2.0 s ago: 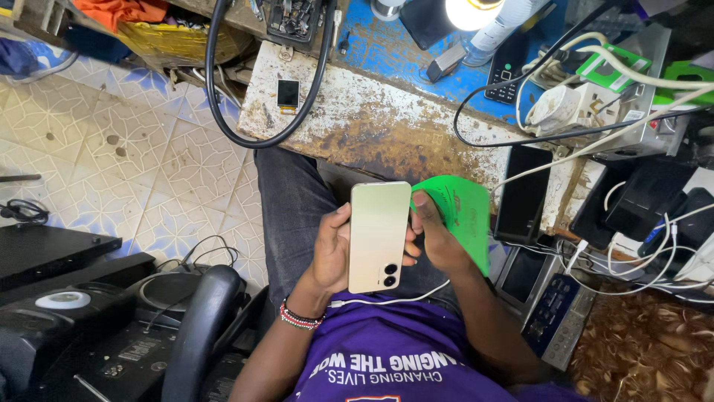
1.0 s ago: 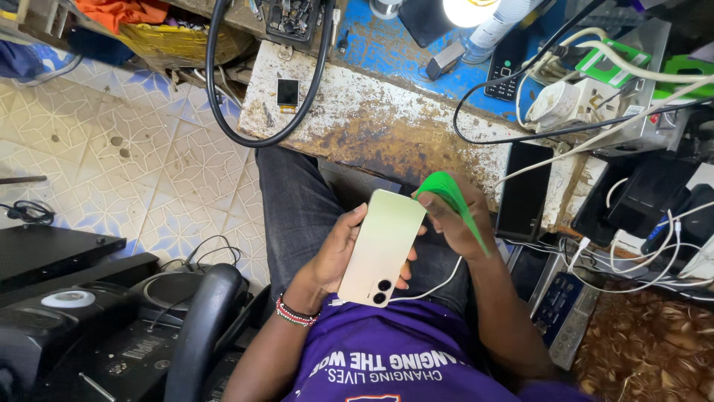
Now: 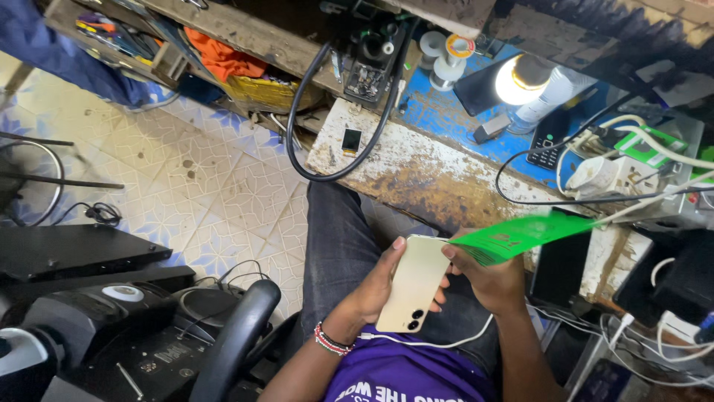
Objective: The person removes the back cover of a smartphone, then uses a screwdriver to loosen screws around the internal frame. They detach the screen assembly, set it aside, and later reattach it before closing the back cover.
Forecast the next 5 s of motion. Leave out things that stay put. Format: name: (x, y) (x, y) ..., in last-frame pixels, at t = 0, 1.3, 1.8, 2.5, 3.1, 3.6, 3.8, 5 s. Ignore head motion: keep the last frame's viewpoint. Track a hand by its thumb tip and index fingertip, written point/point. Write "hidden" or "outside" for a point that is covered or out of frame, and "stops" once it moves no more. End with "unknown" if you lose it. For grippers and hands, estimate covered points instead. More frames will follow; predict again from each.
smartphone body: (414, 284) (398, 280) (393, 277) (403, 276) (402, 280) (405, 273) (398, 268) (395, 299)
gold phone back cover with grey inside: (414, 284) (398, 283) (394, 280) (402, 284) (400, 287) (404, 279) (400, 275) (394, 307)
green screen protector card: (520, 236) (503, 183) (435, 166) stops
left hand: (405, 242)/(452, 277) (384, 246)/(429, 261) (377, 248)/(421, 262) (387, 271)/(439, 277) (389, 266)/(441, 276) (396, 250)/(437, 259) (394, 246)/(433, 252) (392, 268)/(408, 284)
right hand: (448, 254)/(458, 275) (453, 220)/(458, 250) (435, 262)/(442, 225) (418, 277)/(429, 263) (428, 279)/(429, 275) (425, 267)/(438, 244) (414, 266)/(429, 234) (408, 290)/(409, 285)

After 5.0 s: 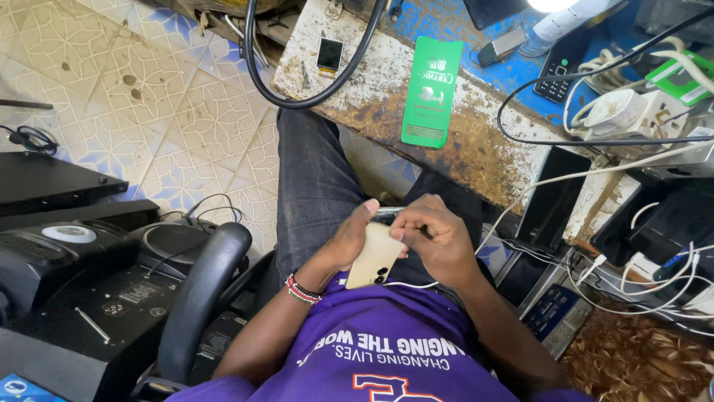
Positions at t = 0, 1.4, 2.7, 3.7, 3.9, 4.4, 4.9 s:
smartphone body: (376, 243) (365, 218) (375, 204) (371, 193) (377, 184) (384, 190) (382, 191)
gold phone back cover with grey inside: (375, 254) (371, 225) (391, 195) (395, 192) (393, 191) (390, 185) (393, 184)
left hand: (374, 211)/(390, 227) (360, 190)/(389, 204) (371, 171)/(407, 178) (367, 178)/(378, 148) (397, 202)/(368, 138) (402, 212)/(379, 147) (402, 212)/(384, 147)
right hand: (392, 238)/(393, 232) (425, 194)/(438, 172) (392, 214)/(389, 177) (402, 228)/(393, 175) (415, 263)/(404, 168) (397, 195)/(390, 172) (404, 186)/(395, 169)

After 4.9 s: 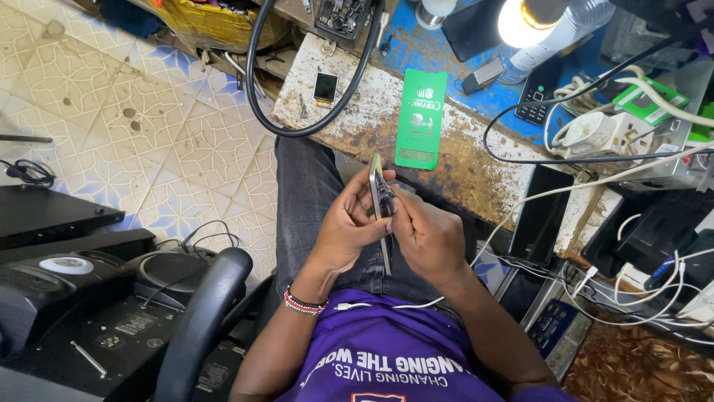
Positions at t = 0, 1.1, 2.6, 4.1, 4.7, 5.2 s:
smartphone body: (379, 212) (372, 200) (376, 200) (329, 217) (340, 212) (339, 176)
gold phone back cover with grey inside: (389, 205) (387, 201) (397, 207) (439, 156) (428, 145) (428, 145)
left hand: (399, 231)/(380, 171) (376, 223)/(385, 179) (383, 202)/(386, 169) (311, 200)/(352, 178) (310, 187)/(367, 175) (303, 159)/(374, 151)
right hand: (400, 207)/(391, 191) (388, 215)/(386, 179) (398, 192)/(389, 165) (448, 122)/(453, 99) outside (447, 199)/(460, 199)

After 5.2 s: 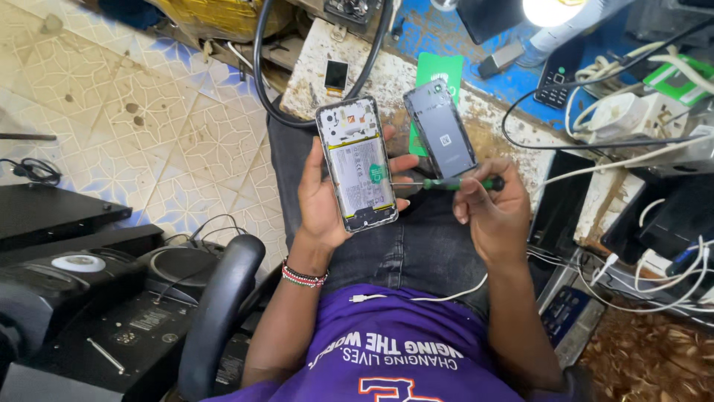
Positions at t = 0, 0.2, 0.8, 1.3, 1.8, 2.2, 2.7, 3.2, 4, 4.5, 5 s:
smartphone body: (357, 163) (378, 171) (389, 125) (394, 114) (388, 112) (404, 102) (417, 95) (411, 100) (418, 115) stops
green-handled screwdriver: (448, 183) (472, 198) (474, 208) (455, 198) (447, 180) (471, 165) (480, 161) (495, 160) (495, 179) (494, 187) (486, 185)
left hand: (319, 147)/(392, 137) (337, 154)/(423, 145) (347, 113)/(424, 100) (360, 107)/(422, 95) (358, 106)/(418, 97) (376, 93)/(432, 84) (386, 93)/(450, 96) (382, 95)/(446, 109) (388, 103)/(456, 134) (380, 104)/(460, 130) (386, 110)/(457, 131)
right hand: (470, 185)/(483, 186) (501, 200)/(505, 200) (487, 225)/(493, 221) (465, 219)/(475, 203) (468, 203)/(465, 191) (486, 182)/(484, 157) (490, 178)/(496, 161) (510, 177)/(507, 160) (505, 190)/(499, 182) (507, 196)/(502, 189) (505, 190)/(504, 198)

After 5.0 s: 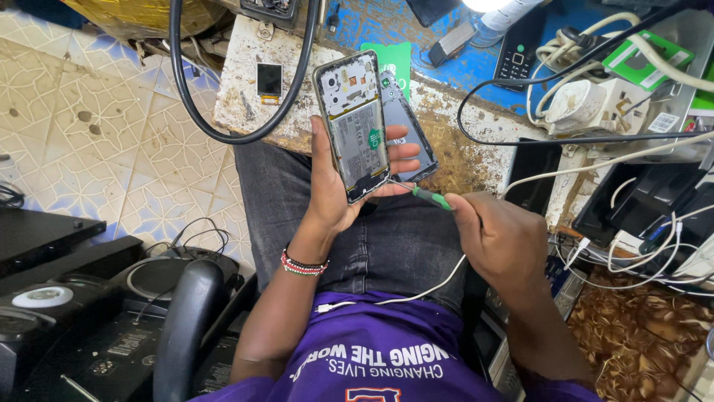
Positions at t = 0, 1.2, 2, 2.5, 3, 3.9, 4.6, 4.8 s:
smartphone body: (354, 126) (348, 122) (370, 129) (358, 128) (359, 129) (346, 126) stops
green-handled screwdriver: (435, 198) (438, 188) (464, 175) (430, 218) (407, 223) (391, 224) (394, 224) (397, 224)
left hand: (315, 129)/(404, 137) (313, 127)/(394, 126) (333, 127)/(413, 140) (316, 123)/(415, 139) (315, 126)/(412, 139) (310, 131)/(388, 136) stops
right hand: (454, 204)/(456, 210) (450, 205)/(441, 190) (476, 186)/(470, 175) (440, 231)/(436, 219) (421, 237)/(414, 223) (402, 252)/(389, 238) (415, 247)/(403, 230) (416, 242)/(406, 223)

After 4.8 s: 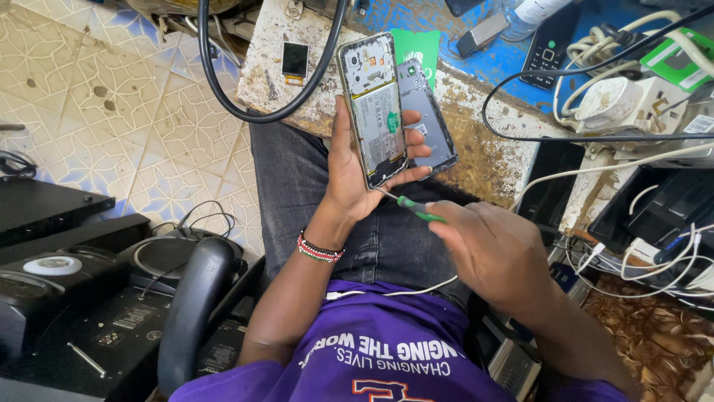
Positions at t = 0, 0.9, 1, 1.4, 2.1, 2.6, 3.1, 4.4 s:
smartphone body: (374, 109) (369, 112) (366, 113) (372, 118) (374, 117) (374, 118) (366, 116) (389, 112)
green-handled screwdriver: (421, 210) (398, 255) (394, 260) (414, 257) (400, 269) (401, 269) (429, 258) (395, 246)
left hand: (336, 110)/(418, 123) (331, 126)/(420, 116) (327, 131)/(417, 115) (327, 137)/(429, 122) (328, 138)/(430, 122) (333, 135)/(436, 130) (325, 140)/(426, 125) (353, 132)/(428, 132)
right hand: (439, 229)/(430, 209) (389, 204)/(391, 197) (390, 207)/(389, 201) (385, 210)/(397, 211) (390, 212)/(394, 210) (391, 214)/(392, 220) (396, 221)/(402, 214) (397, 202)/(398, 201)

